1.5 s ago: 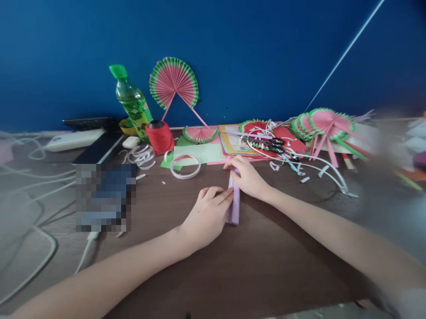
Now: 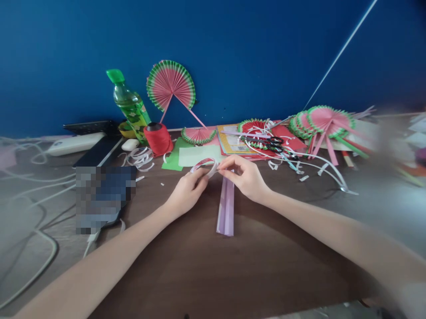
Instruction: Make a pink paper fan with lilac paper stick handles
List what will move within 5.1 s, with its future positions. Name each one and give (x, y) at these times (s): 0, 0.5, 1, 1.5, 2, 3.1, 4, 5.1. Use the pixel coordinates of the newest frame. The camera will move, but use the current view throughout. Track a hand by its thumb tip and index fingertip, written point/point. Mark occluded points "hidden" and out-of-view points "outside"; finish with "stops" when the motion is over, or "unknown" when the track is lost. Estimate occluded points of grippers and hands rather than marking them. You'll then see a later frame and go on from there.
rolled lilac paper sheet: (227, 203) (227, 203) (227, 203) (227, 203) (234, 205) (220, 159) (218, 162) (218, 162)
white double-sided tape roll: (204, 169) (204, 171) (204, 170) (187, 168) stops
left hand: (206, 178)/(212, 178) (205, 177)/(207, 183) (206, 176)/(209, 180) (197, 170)/(197, 178) (215, 180)/(214, 182) (205, 173)/(213, 170) (210, 174)/(219, 173) (216, 181)/(223, 172)
right hand: (220, 171)/(221, 172) (218, 177)/(221, 178) (217, 179)/(223, 181) (226, 165)/(222, 155) (223, 170)/(223, 149) (215, 173)/(220, 177) (211, 177)/(216, 178) (213, 176)/(217, 177)

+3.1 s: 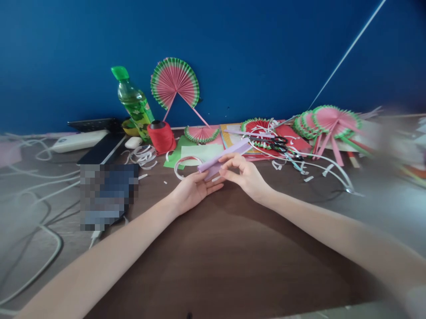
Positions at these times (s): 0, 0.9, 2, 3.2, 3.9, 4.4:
left hand: (209, 172)/(217, 168) (213, 173)/(223, 172) (220, 180)/(227, 171) (211, 170)/(220, 171) (221, 176)/(232, 180) (222, 179)/(228, 184)
right hand: (219, 171)/(223, 175) (214, 175)/(220, 177) (216, 175)/(220, 176) (230, 165)/(229, 176) (219, 173)/(220, 182) (223, 168)/(229, 178)

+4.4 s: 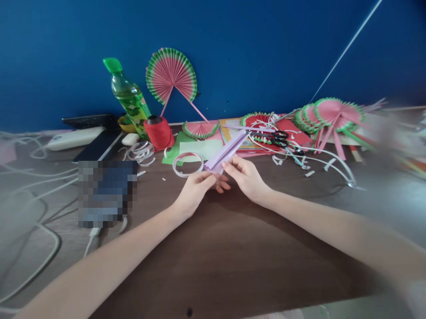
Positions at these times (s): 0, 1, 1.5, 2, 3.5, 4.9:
rolled lilac paper sheet: (226, 152) (212, 155) (205, 156) (205, 158) (212, 156) (215, 157)
left hand: (221, 175)/(227, 180) (215, 172)/(218, 176) stops
right hand: (221, 163)/(228, 174) (226, 162)/(224, 165) (221, 173)/(219, 179) (221, 175)/(220, 180) (228, 159)/(227, 163) (223, 156)/(224, 164)

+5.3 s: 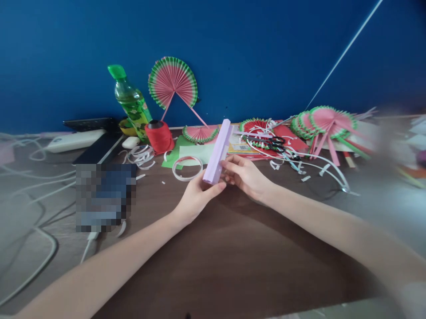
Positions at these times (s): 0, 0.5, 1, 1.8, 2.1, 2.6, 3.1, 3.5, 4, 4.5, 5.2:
rolled lilac paper sheet: (218, 152) (222, 156) (213, 155) (216, 163) (216, 162) (217, 162) (217, 160) (216, 156) (213, 157) stops
left hand: (226, 183)/(223, 174) (216, 175)/(219, 175) (212, 171)/(214, 168) (217, 177)/(221, 179) (218, 178)/(221, 178) (217, 175)/(219, 175) (216, 175)/(219, 172) (209, 171)/(213, 166) (207, 169)/(211, 167) (208, 169)/(211, 167) (209, 171)/(211, 170)
right hand: (220, 162)/(226, 166) (216, 169)/(219, 170) (225, 160)/(226, 161) (222, 173)/(216, 177) (222, 172)/(217, 176) (221, 170)/(219, 172) (224, 165)/(224, 169) (233, 151)/(234, 155) (264, 143)/(268, 143) (253, 152)/(251, 160) (222, 183)/(210, 174)

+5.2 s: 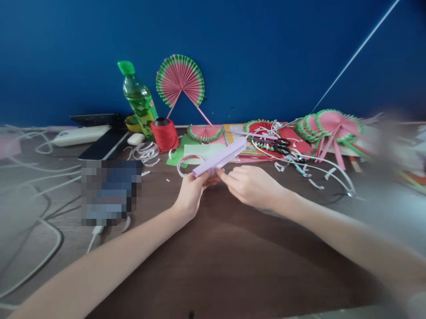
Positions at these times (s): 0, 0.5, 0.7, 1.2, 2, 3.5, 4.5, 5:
rolled lilac paper sheet: (220, 158) (220, 153) (226, 153) (215, 185) (216, 195) (215, 196) (215, 196) (210, 194)
left hand: (215, 169)/(217, 169) (213, 168)/(216, 164) (217, 171)/(219, 167) (221, 174)/(219, 171) (224, 177)/(223, 177) stops
right hand: (228, 182)/(215, 172) (231, 164)/(229, 172) (229, 161)/(229, 165) (221, 184)/(223, 190) (225, 168)/(230, 177) (225, 175)/(223, 180) (228, 177)/(223, 183) (252, 143)/(248, 147)

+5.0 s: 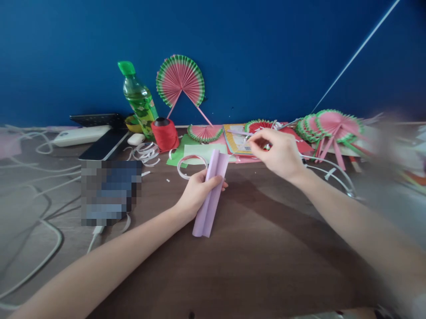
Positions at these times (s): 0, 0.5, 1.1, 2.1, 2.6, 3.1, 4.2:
rolled lilac paper sheet: (210, 194) (210, 194) (214, 197) (227, 193) (230, 197) (233, 198) (230, 194)
left hand: (223, 177)/(223, 180) (220, 176)/(222, 180) (228, 196)/(223, 191) (216, 187)/(217, 186) (220, 184)/(217, 183) (222, 182)/(219, 182) (219, 178)/(215, 181)
right hand: (252, 144)/(248, 147) (306, 139)/(304, 143) (238, 185)/(232, 177) (239, 187)/(233, 186) (235, 183)/(229, 185) (232, 183)/(231, 185) (231, 179)/(231, 182)

